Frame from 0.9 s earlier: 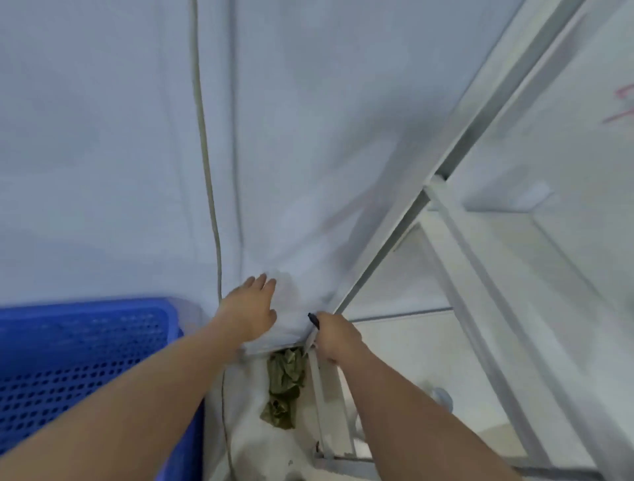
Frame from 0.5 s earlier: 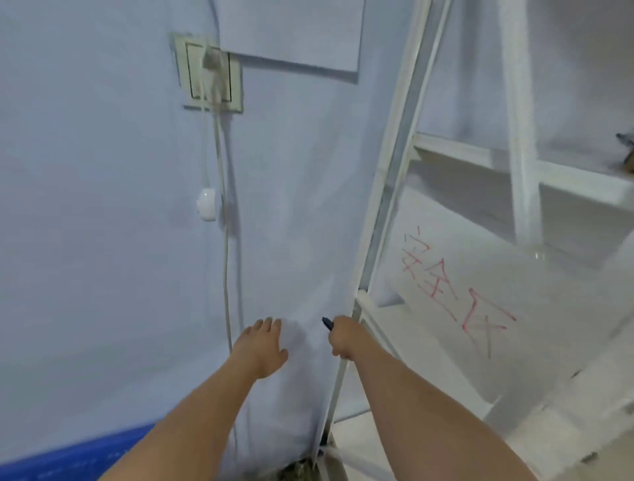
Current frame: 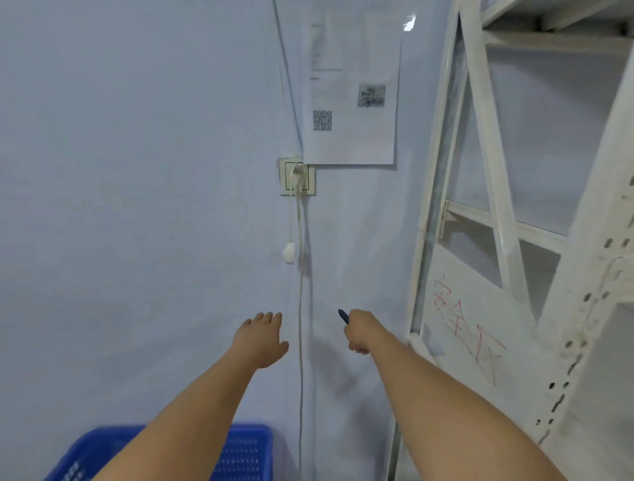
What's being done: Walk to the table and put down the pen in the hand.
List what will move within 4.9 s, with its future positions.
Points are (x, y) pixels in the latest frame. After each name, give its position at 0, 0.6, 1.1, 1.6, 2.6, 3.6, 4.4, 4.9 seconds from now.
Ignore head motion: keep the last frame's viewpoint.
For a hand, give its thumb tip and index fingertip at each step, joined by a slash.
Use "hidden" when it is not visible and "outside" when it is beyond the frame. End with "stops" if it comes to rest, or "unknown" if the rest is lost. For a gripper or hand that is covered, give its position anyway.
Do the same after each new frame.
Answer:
black pen: (346, 318) (67, 391) outside hidden outside outside outside outside
left hand: (287, 337)/(277, 310) outside unknown
right hand: (355, 340)/(353, 336) (92, 409)/(86, 412) outside unknown

